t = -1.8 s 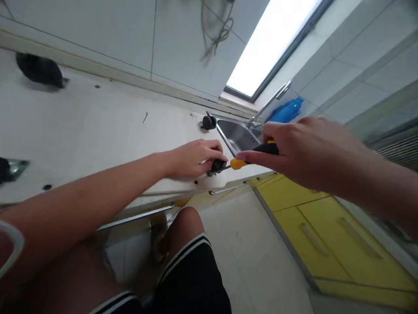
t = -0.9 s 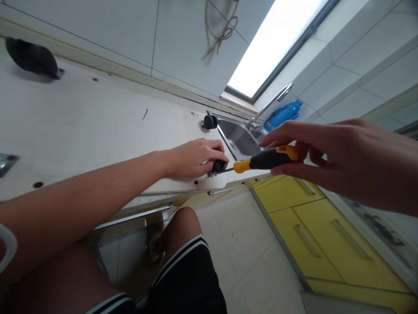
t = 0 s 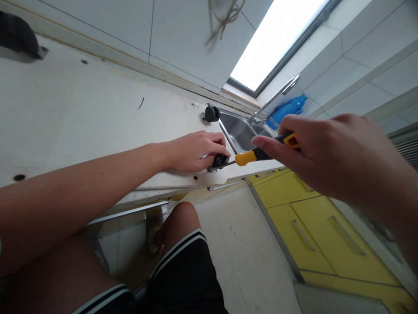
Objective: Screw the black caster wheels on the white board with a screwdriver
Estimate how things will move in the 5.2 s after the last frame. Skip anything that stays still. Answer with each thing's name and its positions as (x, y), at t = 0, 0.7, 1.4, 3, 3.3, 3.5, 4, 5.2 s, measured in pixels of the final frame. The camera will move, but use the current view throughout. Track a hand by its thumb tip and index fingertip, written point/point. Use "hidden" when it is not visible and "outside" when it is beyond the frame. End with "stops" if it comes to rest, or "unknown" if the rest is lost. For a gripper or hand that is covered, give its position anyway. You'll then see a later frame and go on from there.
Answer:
yellow and black screwdriver: (258, 154) (260, 154) (259, 150) (251, 141) (248, 141) (254, 138) (254, 138) (252, 146)
left hand: (213, 156)/(231, 160) (213, 156)/(232, 160) (213, 156)/(231, 161) (210, 156)/(225, 164) (212, 156)/(222, 164) (211, 156)/(224, 164) (212, 156)/(227, 162) (210, 156)/(229, 162)
right hand: (248, 145)/(285, 151) (248, 140)/(285, 156) (240, 161)/(251, 153) (323, 45)/(263, 122) (299, 67)/(264, 120) (301, 94)/(266, 114) (285, 103)/(276, 113) (269, 128)/(268, 129)

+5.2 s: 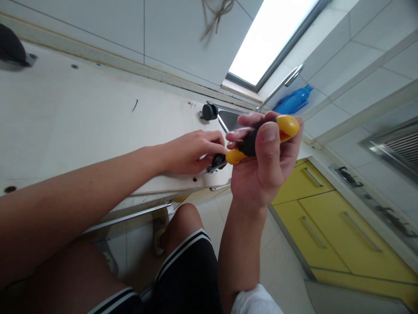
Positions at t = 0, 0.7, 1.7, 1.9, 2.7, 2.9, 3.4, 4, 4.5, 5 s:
yellow and black screwdriver: (250, 146) (262, 150) (295, 163) (291, 164) (259, 144) (269, 142) (274, 145) (280, 149) (263, 165) (260, 160)
black caster wheel: (218, 161) (219, 161) (216, 164) (216, 164) (216, 164) (216, 164) (216, 164) (216, 164) (216, 164) (209, 156)
left hand: (209, 157)/(229, 162) (211, 155)/(228, 160) (204, 158)/(218, 156) (163, 223)/(176, 207) unknown
right hand: (267, 125)/(267, 125) (320, 130)/(269, 126) (322, 143)/(268, 152) (313, 144)/(260, 154) (257, 118)/(232, 127) (269, 116)/(237, 128) (279, 119)/(242, 139) (290, 126)/(245, 147) (247, 149)/(236, 141) (244, 181)/(255, 149)

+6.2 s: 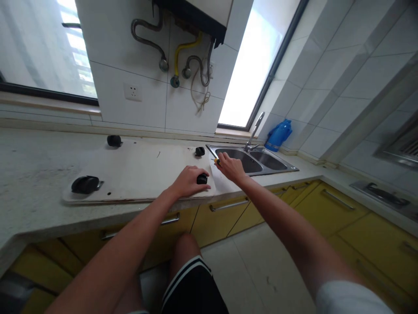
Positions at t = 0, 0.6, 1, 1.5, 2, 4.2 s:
white board with casters: (150, 169) (150, 169) (150, 169) (154, 172) (150, 172) (158, 162)
left hand: (210, 188)/(209, 178) (213, 184)/(210, 172) (155, 180)/(158, 165) (80, 167)/(83, 175) (93, 173)/(87, 185) (89, 157)/(92, 156)
right hand: (215, 168)/(220, 159) (216, 172)/(223, 169) (215, 168)/(220, 167) (208, 174)/(211, 174) (205, 173)/(206, 175) (216, 174)/(217, 166)

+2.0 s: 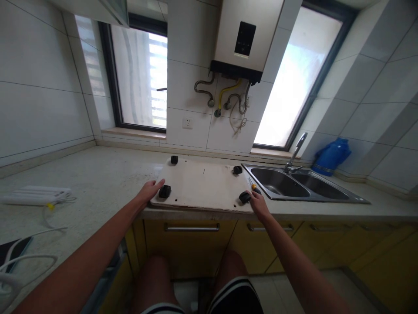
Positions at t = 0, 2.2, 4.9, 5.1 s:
yellow and black screwdriver: (255, 188) hidden (264, 184) (264, 182)
white board with casters: (202, 183) (210, 174) (232, 173) (235, 174)
left hand: (169, 180)/(163, 187) (165, 169)/(165, 168) (218, 167)/(215, 167) (223, 167)/(219, 166)
right hand: (243, 190)/(244, 193) (257, 190)/(258, 183) (261, 185)/(262, 184) (263, 184)/(263, 184)

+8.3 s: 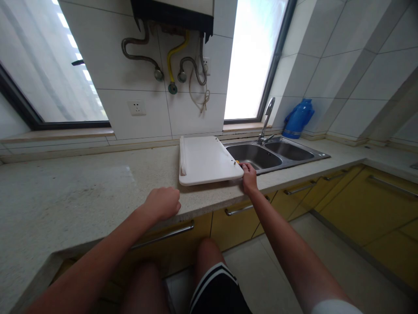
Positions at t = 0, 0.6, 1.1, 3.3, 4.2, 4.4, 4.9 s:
white board with casters: (206, 160) (207, 159) (203, 161) (183, 165) (194, 162) (200, 161) (204, 160)
left hand: (174, 201)/(173, 205) (191, 186)/(182, 187) (188, 173)/(184, 174) (162, 186)/(155, 187) (178, 178)/(171, 172) (185, 177)/(178, 170) (191, 175)/(180, 168)

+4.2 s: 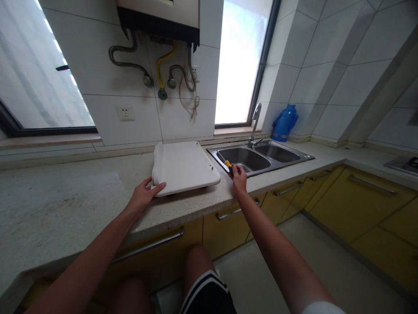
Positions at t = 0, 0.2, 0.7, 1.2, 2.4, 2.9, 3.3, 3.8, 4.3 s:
yellow and black screwdriver: (229, 166) (227, 166) (228, 165) (229, 166) (222, 142) (216, 147) (217, 153) stops
white board with casters: (184, 167) (189, 166) (194, 164) (190, 163) stops
left hand: (166, 184)/(159, 178) (174, 182)/(167, 175) (180, 180)/(170, 174) (173, 177)/(166, 170) stops
right hand: (230, 165)/(230, 165) (230, 164)/(231, 164) (231, 165)/(231, 165) (229, 165)/(231, 165) (215, 137)/(222, 136) (209, 141)/(214, 137) (211, 147)/(217, 143) stops

